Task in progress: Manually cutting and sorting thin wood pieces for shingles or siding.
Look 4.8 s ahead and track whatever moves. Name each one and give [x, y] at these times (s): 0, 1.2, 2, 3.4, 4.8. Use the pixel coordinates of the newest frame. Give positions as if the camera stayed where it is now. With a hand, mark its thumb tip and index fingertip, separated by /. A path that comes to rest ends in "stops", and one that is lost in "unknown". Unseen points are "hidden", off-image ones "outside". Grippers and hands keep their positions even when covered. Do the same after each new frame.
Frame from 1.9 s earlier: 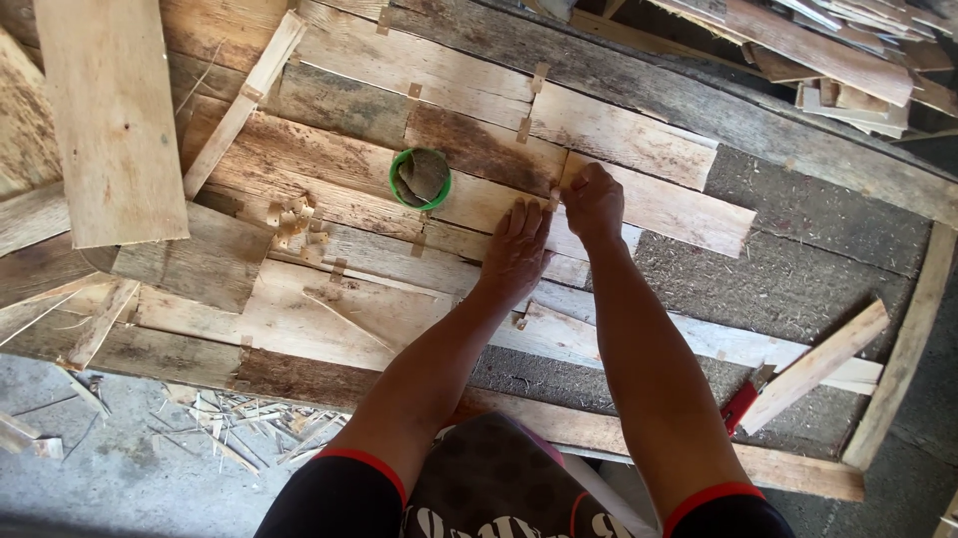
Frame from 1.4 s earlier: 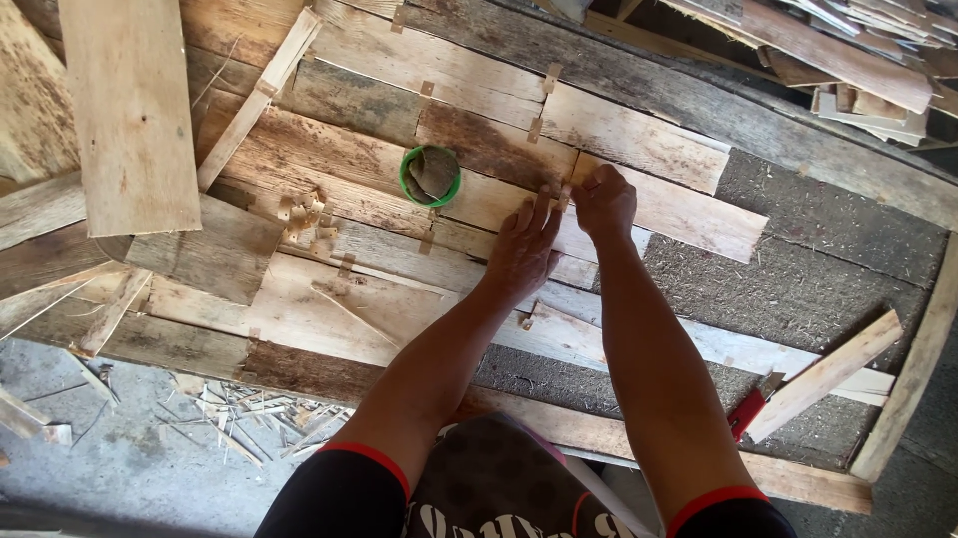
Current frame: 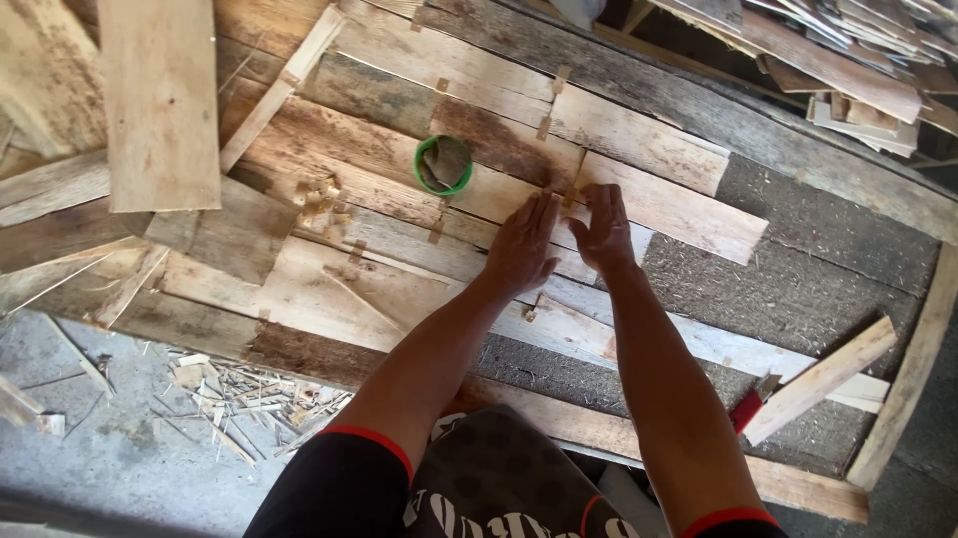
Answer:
short brown paper tape strip: hidden hidden [443, 198] [456, 168] [456, 167]
left hand: [556, 261]/[553, 197] [345, 210]/[341, 209] [435, 197]/[421, 169] [433, 150]/[398, 134] [429, 161]/[404, 143]
right hand: [566, 225]/[581, 194] [518, 229]/[523, 213] [451, 196]/[451, 191] [464, 172]/[485, 161] [449, 160]/[461, 152]

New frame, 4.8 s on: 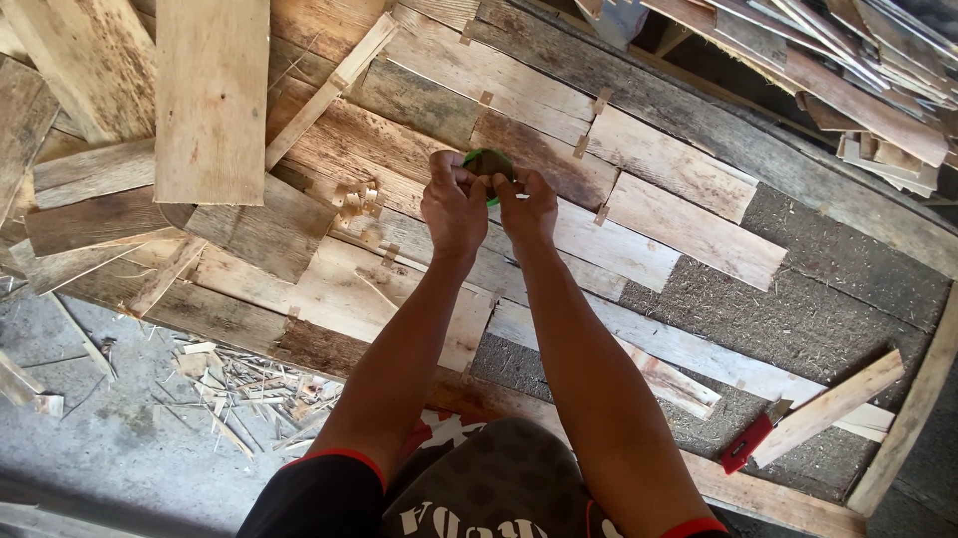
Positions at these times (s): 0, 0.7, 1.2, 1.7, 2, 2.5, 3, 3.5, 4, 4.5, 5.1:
short brown paper tape strip: [504, 185] [548, 212] [636, 198] [631, 186] [630, 180] [628, 177] [627, 171] [625, 170] [623, 175] stops
left hand: [481, 178]/[459, 159] [548, 211]/[533, 200] [609, 239]/[614, 206] [623, 238]/[628, 187] [621, 236]/[628, 187] [616, 233]/[624, 192] [616, 230]/[623, 187] [616, 229]/[624, 185] stops
right hand: [497, 177]/[508, 170] [563, 208]/[557, 207] [653, 192]/[650, 195] [639, 175]/[641, 177] [636, 165]/[640, 168] [629, 161]/[640, 164] [628, 162]/[647, 168] [627, 159]/[651, 168] [629, 164]/[651, 168] [621, 177]/[646, 171] [618, 179]/[645, 175]

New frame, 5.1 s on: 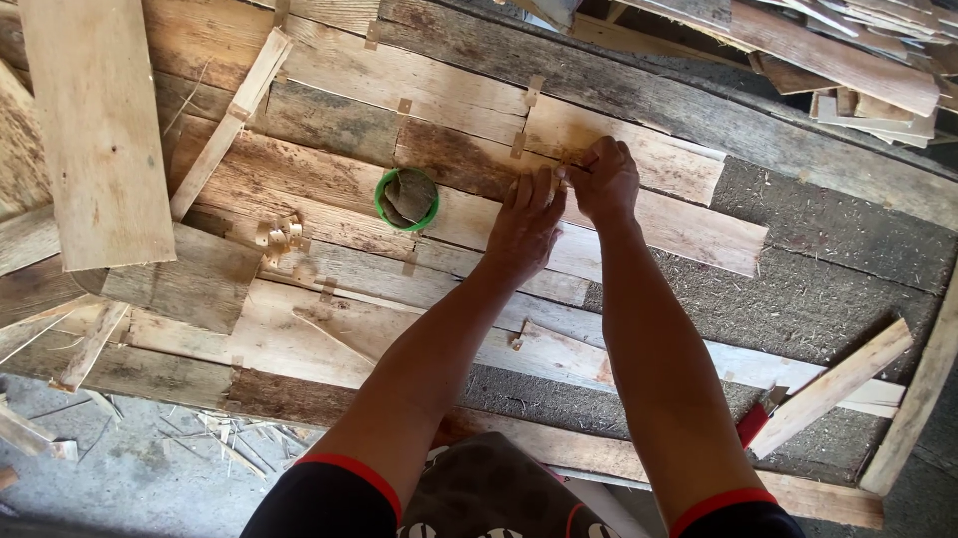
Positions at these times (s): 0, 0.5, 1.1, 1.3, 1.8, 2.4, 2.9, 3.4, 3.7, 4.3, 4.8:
left hand: [560, 234]/[563, 179] [556, 229]/[567, 171] [556, 228]/[560, 175] [555, 227]/[559, 176] [552, 226]/[563, 156] [555, 221]/[557, 134] [551, 227]/[557, 143] [551, 225]/[557, 150] [550, 223]/[553, 163] [550, 222]/[552, 161] [555, 220]/[556, 150]
right hand: [561, 173]/[590, 166] [572, 169]/[587, 159] [574, 170]/[586, 166] [580, 162]/[587, 159] [576, 139]/[593, 144] [561, 137]/[593, 141] [558, 142]/[590, 149] [558, 140]/[590, 147] [558, 141]/[588, 148] [558, 132]/[587, 146] [560, 149]/[594, 138]

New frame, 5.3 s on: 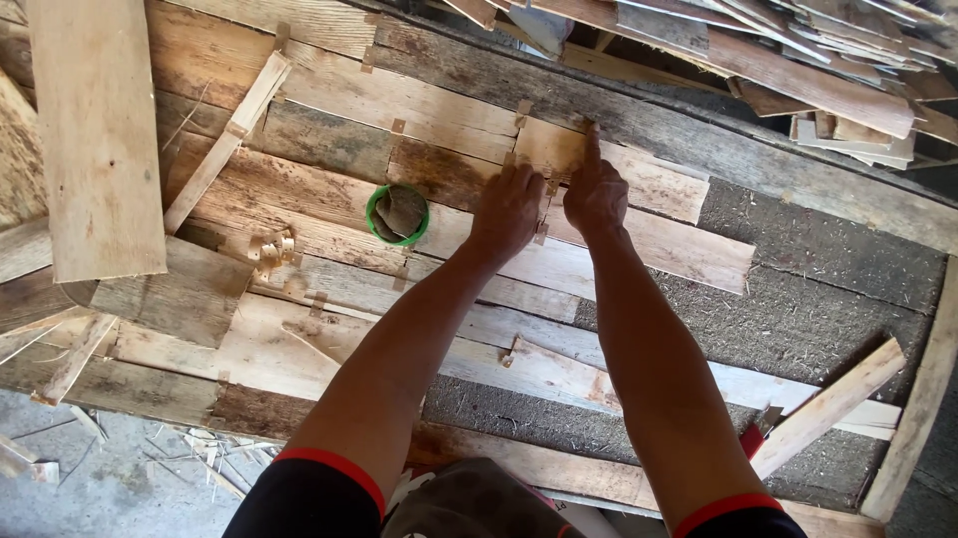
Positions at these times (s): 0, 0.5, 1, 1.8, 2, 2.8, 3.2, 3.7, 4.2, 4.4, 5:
left hand: [532, 205]/[533, 184] [555, 162]/[522, 102] [540, 185]/[513, 118] [535, 179]/[515, 116] [548, 169]/[524, 95] [544, 180]/[524, 103] [548, 210]/[517, 140] [547, 252]/[509, 183] [500, 360]/[474, 296] [456, 428]/[437, 367] [385, 442]/[367, 397]
right hand: [574, 170]/[600, 120] [578, 178]/[602, 121] [579, 175]/[598, 124] [577, 166]/[599, 119] [577, 165]/[598, 119] [575, 164]/[595, 114] [575, 164]/[597, 117] [579, 164]/[600, 117] [585, 160]/[608, 118] [585, 165]/[613, 114] [616, 281]/[653, 252]

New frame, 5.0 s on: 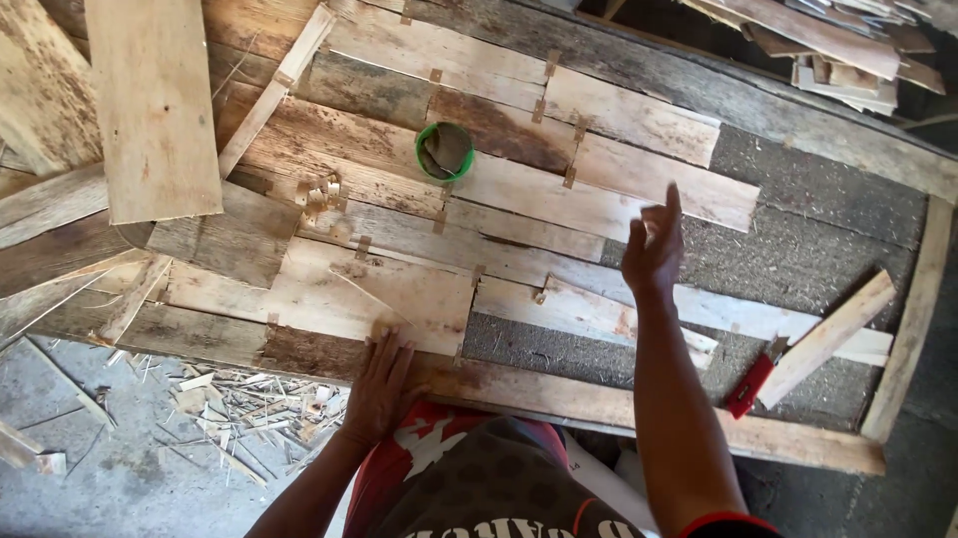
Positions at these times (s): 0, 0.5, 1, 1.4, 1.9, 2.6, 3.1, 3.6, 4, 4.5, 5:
narrow wood strip with dark stain: [623, 320] [623, 320] [624, 314] [619, 312] [597, 335] [600, 342] [607, 347] [600, 343] stops
smooth pale wood strip: [826, 338] [826, 338] [826, 338] [826, 338] [826, 338] [834, 334] [876, 341] [836, 337] [790, 309] [764, 271] [763, 250]
left hand: [427, 386]/[409, 341] [426, 379]/[411, 336] [485, 355]/[478, 322] [522, 324]/[513, 302] [523, 305]/[517, 302] [523, 326]/[512, 319] [557, 331]/[551, 322] [673, 314]/[666, 300] [653, 278]/[652, 270] [640, 258]/[640, 241] [624, 255]/[635, 224]
right hand: [638, 218]/[673, 184] [618, 348]/[646, 313] [626, 343]/[645, 315] [634, 339]/[653, 307] [619, 359]/[630, 335] [767, 365]/[798, 371] [798, 361]/[795, 366] [733, 319]/[733, 314] [732, 305]/[726, 301] [744, 277]/[736, 277] [744, 258]/[737, 258]

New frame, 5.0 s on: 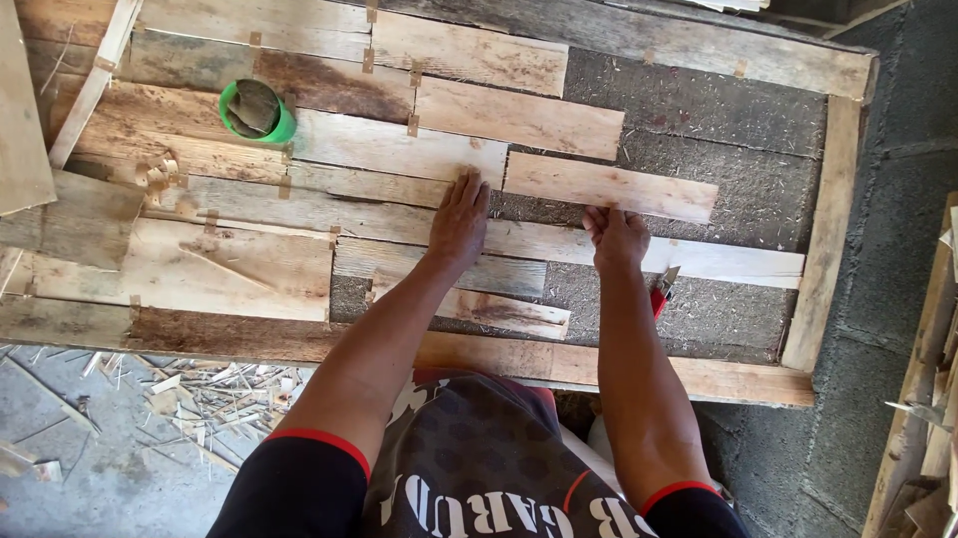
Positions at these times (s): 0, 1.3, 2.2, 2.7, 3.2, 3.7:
narrow wood strip with dark stain: [472, 306] [459, 315] [452, 316] [431, 315] stops
smooth pale wood strip: [611, 188] [542, 298] [515, 297] stops
wide tan veneer sheet: [15, 97] [15, 97] [15, 97] [15, 97] [15, 97] [29, 133]
left hand: [479, 216]/[483, 182] [383, 311]/[364, 286] [349, 298]/[346, 286] [179, 296]/[199, 293] [55, 254]/[72, 252] [87, 194]/[91, 198]
right hand: [620, 204]/[614, 206] [560, 300]/[555, 302] [553, 316]/[551, 316] [508, 321]/[507, 321] [445, 306]/[445, 309] [284, 349]/[277, 337]

